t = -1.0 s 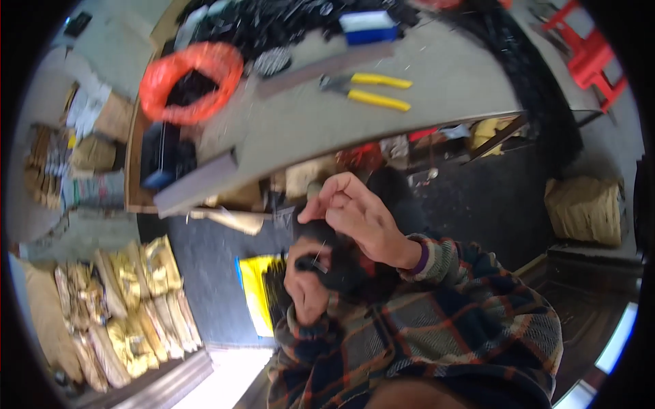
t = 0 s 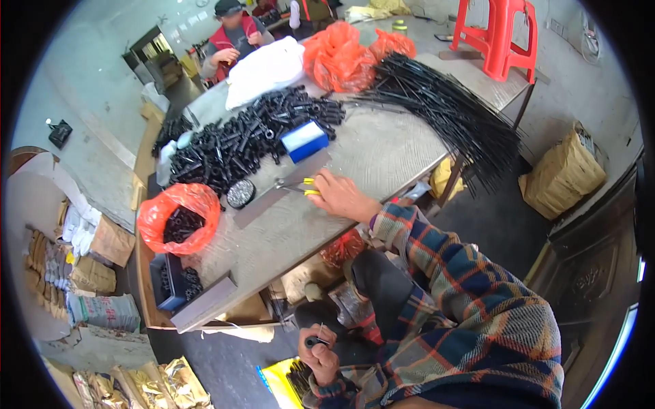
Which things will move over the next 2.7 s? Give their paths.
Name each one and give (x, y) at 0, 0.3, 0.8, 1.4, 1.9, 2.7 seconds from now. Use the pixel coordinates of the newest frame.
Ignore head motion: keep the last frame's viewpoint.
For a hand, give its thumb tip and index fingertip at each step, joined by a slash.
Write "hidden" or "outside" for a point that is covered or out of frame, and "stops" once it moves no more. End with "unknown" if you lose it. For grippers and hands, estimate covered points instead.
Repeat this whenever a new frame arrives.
yellow-handled pliers: (306, 186) (325, 151) (329, 152) (325, 163) (326, 163) (326, 171)
black umbrella rib assembly with wire: (314, 342) (320, 353) (334, 381) (344, 389) (349, 375) (346, 348)
left hand: (315, 347)/(322, 336) (325, 360)/(327, 344) (342, 392)/(339, 370) (353, 400)/(348, 375) (355, 386)/(351, 361) (338, 366)/(350, 330)
right hand: (311, 199)/(318, 186) (326, 163)/(332, 160) (323, 160)/(331, 156) (321, 171)/(325, 164) (322, 171)/(328, 168) (320, 178)/(324, 173)

